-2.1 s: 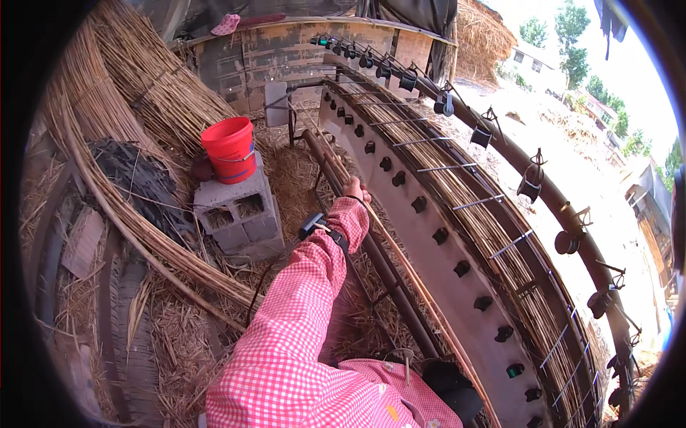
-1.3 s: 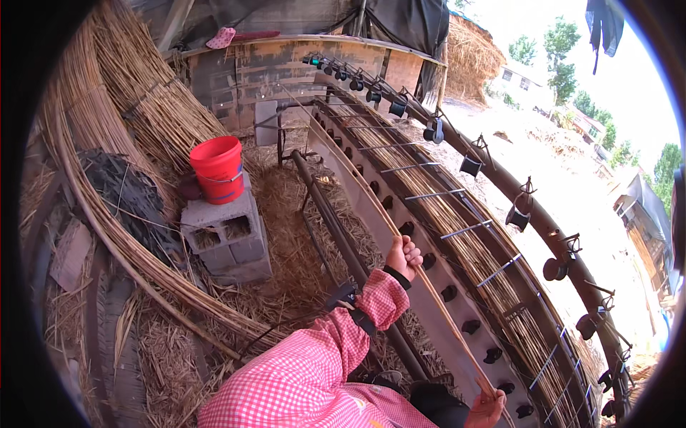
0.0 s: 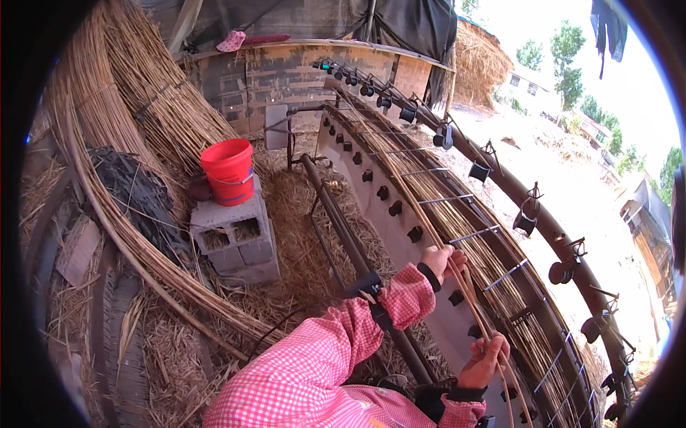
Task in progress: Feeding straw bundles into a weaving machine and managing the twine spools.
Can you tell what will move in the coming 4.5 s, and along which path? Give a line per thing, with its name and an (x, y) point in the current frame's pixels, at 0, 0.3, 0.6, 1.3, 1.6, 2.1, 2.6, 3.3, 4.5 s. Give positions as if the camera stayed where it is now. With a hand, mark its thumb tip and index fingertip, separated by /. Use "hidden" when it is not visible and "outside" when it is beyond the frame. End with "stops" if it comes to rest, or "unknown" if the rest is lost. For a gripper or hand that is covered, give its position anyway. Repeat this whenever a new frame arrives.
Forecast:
small bunch of long reeds: (463, 287) (457, 281) (479, 314) (544, 332) (555, 328) hidden hidden hidden hidden
left hand: (451, 245)/(456, 248) (426, 212)/(431, 215) (417, 198)/(421, 205) (403, 178)/(403, 177) (451, 242)/(456, 228) unknown
right hand: (504, 339)/(499, 336) (520, 387)/(519, 379) outside (591, 410)/(582, 412) (595, 402)/(587, 413) (511, 427)/outside (417, 419)/(438, 410) (414, 427)/(433, 413) (391, 377)/(388, 367)

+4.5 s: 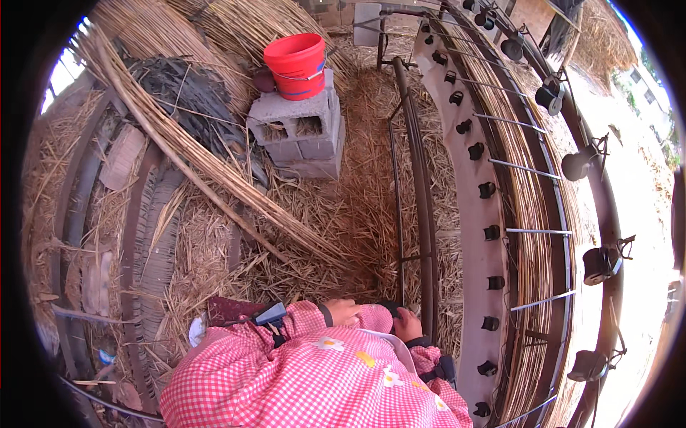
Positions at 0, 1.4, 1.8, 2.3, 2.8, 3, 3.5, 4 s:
single long reed: hidden hidden hidden (371, 125) (374, 63) (385, 10) (204, 26) hidden
left hand: (357, 320)/(359, 313) (327, 124)/(328, 116) (327, 125)/(323, 118) (328, 128)/(327, 121) (391, 100)/(401, 106) (386, 35)/(391, 43) (219, 30)/(224, 32) (182, 139)/(163, 149)
right hand: (399, 319)/(402, 308) (374, 185)/(376, 187) (370, 181)/(377, 184) (384, 192)/(385, 200) (395, 147)/(396, 155) (377, 72)/(381, 70) (307, 70)/(302, 63) (337, 64)/(336, 64)

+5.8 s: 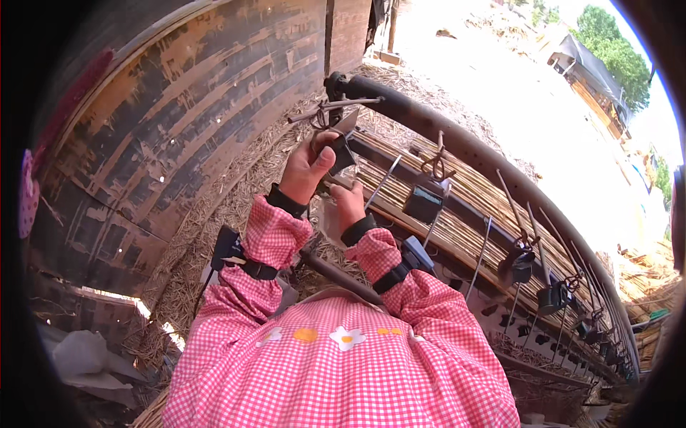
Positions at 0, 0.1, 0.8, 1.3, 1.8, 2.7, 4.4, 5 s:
dark twine spool: (339, 156) (342, 160) (278, 190) (353, 260) (348, 195) (351, 166) hidden hidden
dark twine spool: hidden hidden hidden hidden hidden hidden (370, 158) (322, 133)
left hand: (332, 154)/(336, 139) (336, 137)/(344, 135) (295, 191)/(322, 186) (300, 207)/(306, 204) (323, 210)/(326, 196) (354, 187)/(350, 157) (383, 178)/(376, 137) (344, 148)/(301, 110)
right hand: (337, 188)/(348, 179) (350, 174)/(363, 169) (342, 191)/(333, 195) (347, 221)/(324, 227) (358, 173)/(329, 183) (371, 178)/(373, 182) (381, 160)/(369, 155) (386, 174)/(388, 170)

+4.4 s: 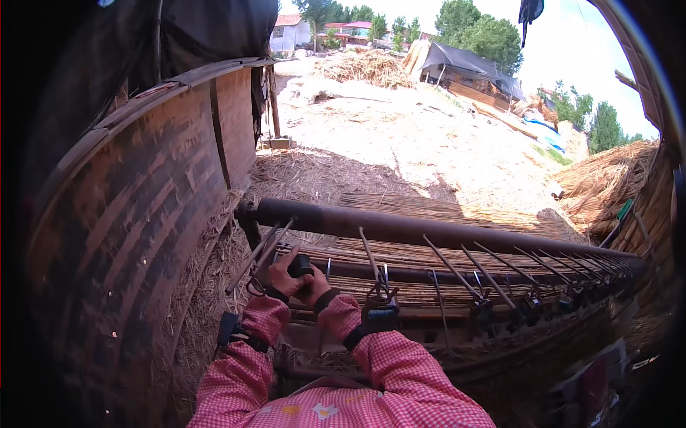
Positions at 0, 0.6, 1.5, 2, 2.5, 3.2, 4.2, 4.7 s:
dark twine spool: (299, 265) (260, 291) (266, 306) stops
dark twine spool: (381, 314) (381, 314) (393, 324) (386, 385) (339, 316) hidden (376, 420) hidden
green twine spool: hidden hidden (373, 364) (409, 369) (364, 308) (356, 267) (391, 414) (369, 397)
left hand: (319, 281)/(296, 243) (284, 295)/(233, 285) (388, 305)/(389, 289) (313, 328)/(332, 322) (339, 320)/(339, 315) (362, 277)/(357, 247) (356, 364)/(362, 344) (323, 286)/(332, 279)
right hand: (309, 261)/(296, 261) (319, 273)/(319, 268) (362, 346)/(354, 351) (408, 332)/(376, 338) (375, 278)/(353, 292) (369, 268)/(353, 279) (396, 394)/(375, 404) (365, 351)/(341, 373)

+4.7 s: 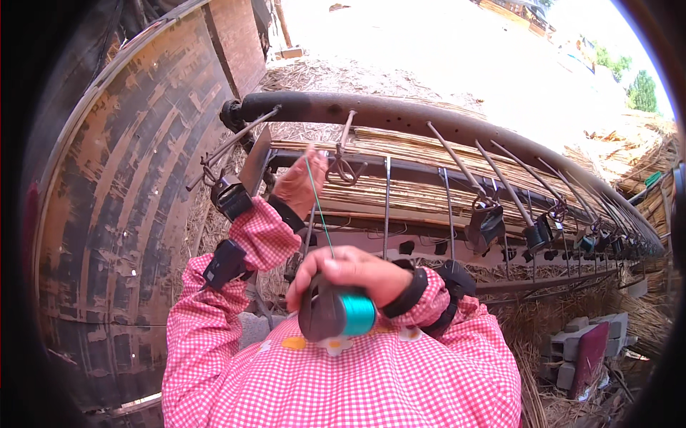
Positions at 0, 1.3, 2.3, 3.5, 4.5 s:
green twine spool: (343, 312) (322, 154) (365, 212) stops
dark twine spool: (486, 227) (486, 227) (498, 230) (446, 177) (382, 327)
left hand: (322, 182)/(333, 175) (367, 176)/(317, 145) (483, 254)/(479, 206) (420, 205)/(426, 189) (396, 330)/(371, 298)
right hand: (340, 253)/(314, 278) (380, 189)/(379, 184) (411, 274)/(401, 252) (436, 176)/(426, 177) (414, 183)/(415, 180)

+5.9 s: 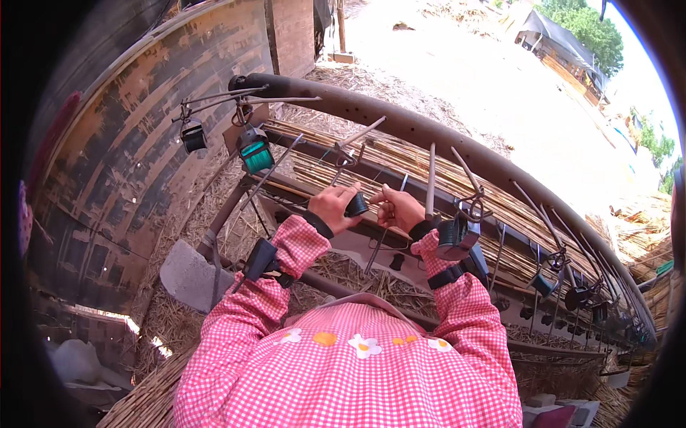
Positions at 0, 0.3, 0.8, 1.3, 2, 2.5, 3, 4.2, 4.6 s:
dark twine spool: (355, 204) (369, 202) (348, 197) (351, 193) stops
dark blue twine spool: (457, 235) (457, 235) (457, 235) (474, 240) outside (437, 177) hidden (468, 258) (426, 183)
dark twine spool: hidden hidden hidden hidden (382, 405) (421, 194) hidden (435, 272) (410, 187)
left hand: (362, 216)/(362, 183) (374, 211)/(344, 177) (351, 228)/(355, 201) (471, 277)/(471, 224) (440, 294)/(435, 283) (408, 182)/(414, 172) (437, 205)/(424, 176) (391, 249)/(390, 247) (436, 201)/(414, 158)
right hand: (387, 189)/(377, 199) (395, 197)/(396, 195) (424, 219)/(432, 216) (394, 310)/(382, 291) (431, 411)/(401, 415) (441, 185)/(433, 178) (430, 211)/(421, 215) (457, 231)/(438, 236) (432, 186)/(423, 177)

